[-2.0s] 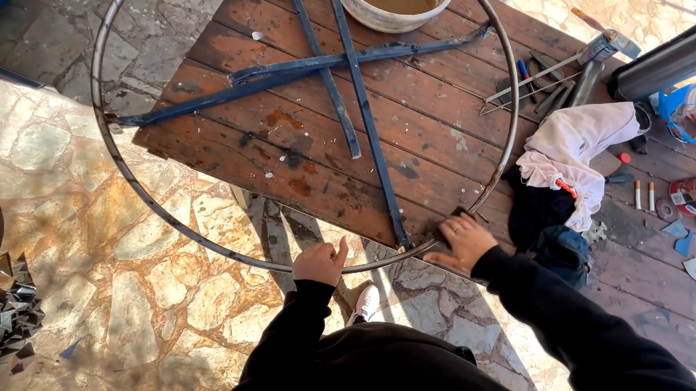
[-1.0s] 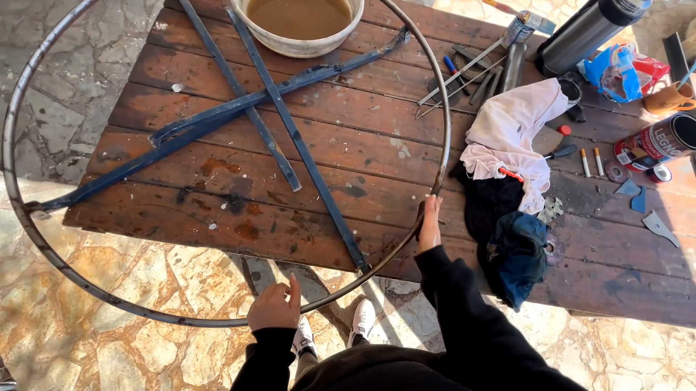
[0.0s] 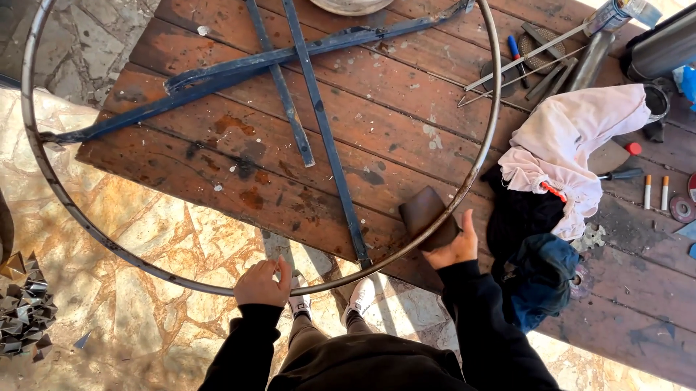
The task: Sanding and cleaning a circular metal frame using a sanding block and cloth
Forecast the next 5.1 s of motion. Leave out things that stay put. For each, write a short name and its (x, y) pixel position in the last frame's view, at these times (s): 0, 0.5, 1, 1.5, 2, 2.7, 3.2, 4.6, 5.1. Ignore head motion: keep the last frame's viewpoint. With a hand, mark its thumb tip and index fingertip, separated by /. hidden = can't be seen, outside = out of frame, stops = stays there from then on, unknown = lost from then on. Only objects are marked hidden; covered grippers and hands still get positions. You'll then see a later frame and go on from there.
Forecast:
dark sanding pad: (428, 218) (436, 240) (397, 259) (438, 238) (444, 228) (471, 216) (449, 207) (452, 170) outside
right hand: (468, 208)/(432, 205) (488, 230)/(441, 227) (434, 241)/(394, 249) (478, 226)/(443, 222) (486, 217)/(448, 216) (524, 211)/(483, 199) (498, 193)/(454, 188) (507, 165)/(468, 155) outside

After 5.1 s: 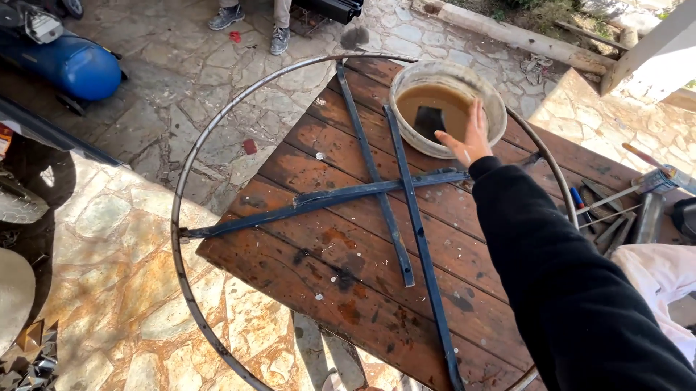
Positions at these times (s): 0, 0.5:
right hand: (437, 132)/(477, 97) outside/(543, 367)

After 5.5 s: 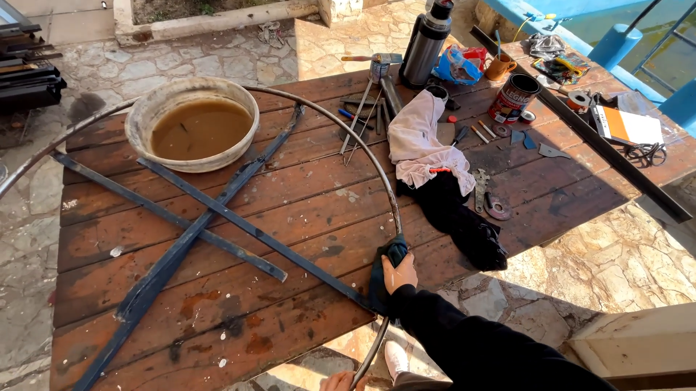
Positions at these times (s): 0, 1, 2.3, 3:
dark teal cloth: (387, 274) (392, 257) (467, 150) (516, 170)
right hand: (383, 254)/(408, 253) (386, 230)/(407, 224) (487, 120)/(463, 122) (530, 146)/(525, 139)

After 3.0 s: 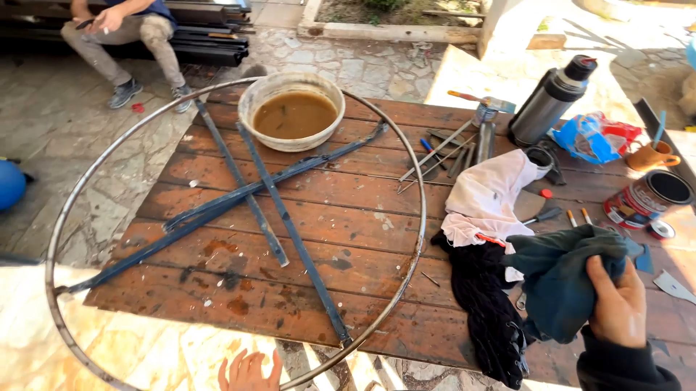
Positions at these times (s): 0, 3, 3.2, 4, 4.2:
dark sanding pad: hidden (272, 111) (282, 106) (384, 107) (414, 171)
dark teal cloth: (565, 277) hidden hidden hidden (488, 273)
right hand: (595, 257)/(596, 246) (270, 100)/(275, 99) (280, 88)/(285, 87) (397, 88)/(393, 94) (416, 159)/(416, 156)

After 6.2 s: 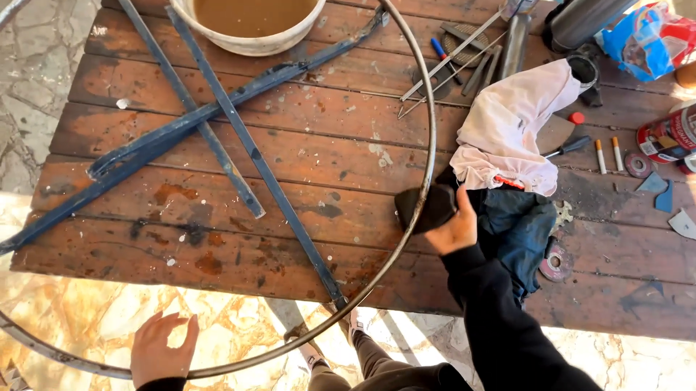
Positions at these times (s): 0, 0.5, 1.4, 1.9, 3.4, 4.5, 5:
dark sanding pad: (425, 207) (418, 219) (415, 218) (421, 211) (419, 209) (409, 206) (406, 215)
right hand: (462, 186)/(428, 186) (455, 199)/(426, 198) (458, 199)/(420, 197) (465, 190)/(424, 187) (389, 254)/(401, 204) (391, 251)/(391, 197) (429, 214)/(423, 200)

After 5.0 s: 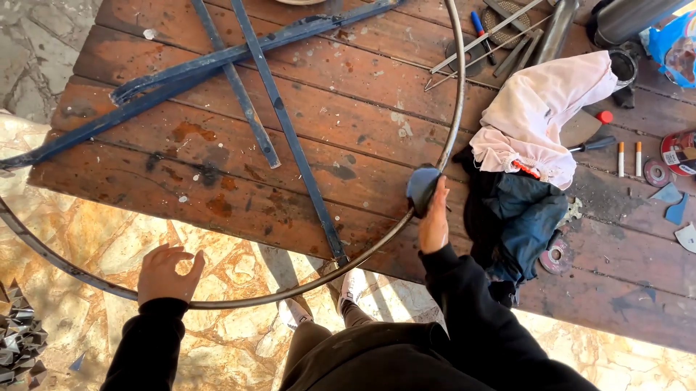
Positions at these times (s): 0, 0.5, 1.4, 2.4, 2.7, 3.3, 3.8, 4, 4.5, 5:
dark sanding pad: (423, 190) (450, 172) (452, 174) (455, 164) (452, 181) (443, 207) (433, 201) (432, 208) (396, 212) (392, 218)
right hand: (447, 191)/(442, 179) (485, 153)/(459, 150) (473, 156)/(461, 153) (486, 143)/(468, 146) (489, 164)/(466, 168) (480, 187)/(455, 190) (465, 179)/(434, 185) (451, 187)/(433, 186) (384, 222)/(418, 206) (375, 228)/(415, 212)

